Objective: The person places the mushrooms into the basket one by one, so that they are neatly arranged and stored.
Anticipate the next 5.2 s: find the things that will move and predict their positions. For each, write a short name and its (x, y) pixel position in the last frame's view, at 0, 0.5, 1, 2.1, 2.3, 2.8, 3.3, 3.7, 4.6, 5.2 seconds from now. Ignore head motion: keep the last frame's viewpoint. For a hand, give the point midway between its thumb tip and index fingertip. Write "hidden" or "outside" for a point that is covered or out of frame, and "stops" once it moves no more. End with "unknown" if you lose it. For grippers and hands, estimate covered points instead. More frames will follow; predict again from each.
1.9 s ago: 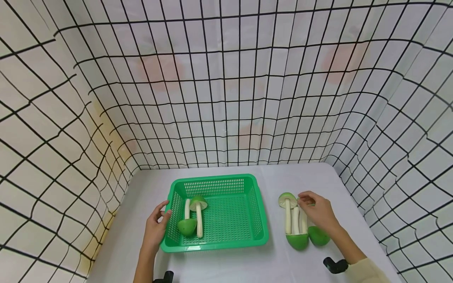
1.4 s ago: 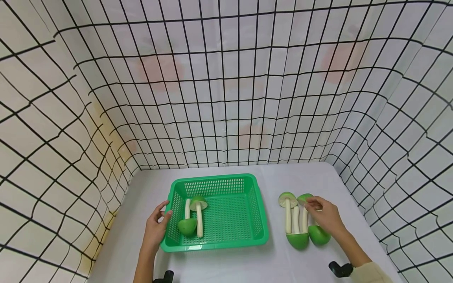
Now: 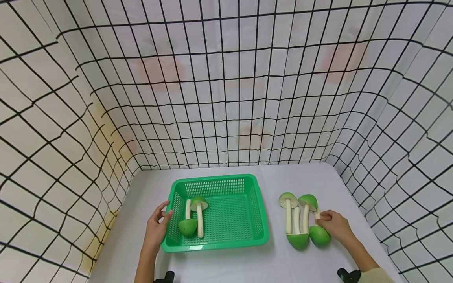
green-capped toy mushroom with white stem: (319, 226) (319, 226) (320, 226) (318, 222) (317, 221) (310, 217) (302, 211) (295, 208) (281, 204) (269, 204)
right hand: (322, 216) (322, 218) (323, 218) (321, 211) (319, 210) (313, 205) (304, 199) (298, 196) (283, 191) (271, 191)

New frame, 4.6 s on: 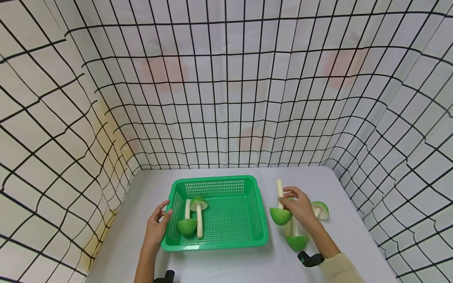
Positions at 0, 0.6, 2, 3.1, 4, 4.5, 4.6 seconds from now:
green-capped toy mushroom with white stem: (280, 205) (269, 205) (247, 205) (230, 210) (222, 211) (219, 212) (218, 212)
right hand: (283, 193) (271, 193) (249, 193) (232, 198) (225, 199) (222, 200) (221, 200)

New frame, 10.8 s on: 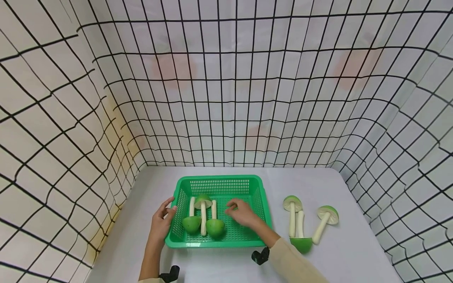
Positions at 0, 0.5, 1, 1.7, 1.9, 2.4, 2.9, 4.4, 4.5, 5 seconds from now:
right hand: (229, 208) (239, 204) (247, 200) (260, 197) (265, 196) (276, 195) (287, 194) (319, 211) (322, 213) (326, 223)

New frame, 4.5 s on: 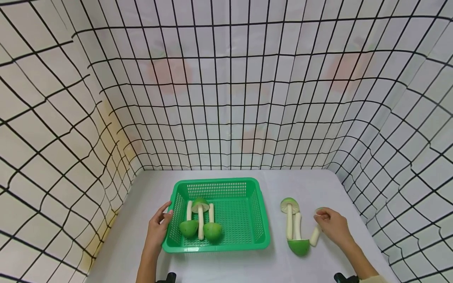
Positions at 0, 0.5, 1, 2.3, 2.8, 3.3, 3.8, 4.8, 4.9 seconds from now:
green-capped toy mushroom with white stem: (317, 230) (320, 222) (320, 221) (317, 213) (315, 211) (312, 207) (307, 206) (291, 199) (290, 199)
right hand: (318, 214) (322, 224) (320, 223) (319, 217) (317, 213) (314, 211) (309, 208) (293, 202) (292, 201)

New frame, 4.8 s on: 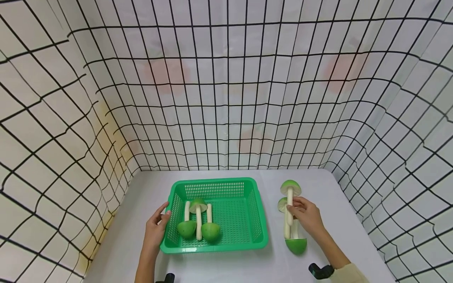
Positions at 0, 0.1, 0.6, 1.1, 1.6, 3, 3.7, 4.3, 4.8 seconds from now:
green-capped toy mushroom with white stem: (290, 198) (289, 198) (283, 197) (276, 195) (268, 195) (241, 200) (229, 205) (225, 206) (222, 208)
right hand: (291, 201) (290, 201) (284, 200) (277, 198) (270, 199) (243, 204) (231, 207) (227, 209) (225, 211)

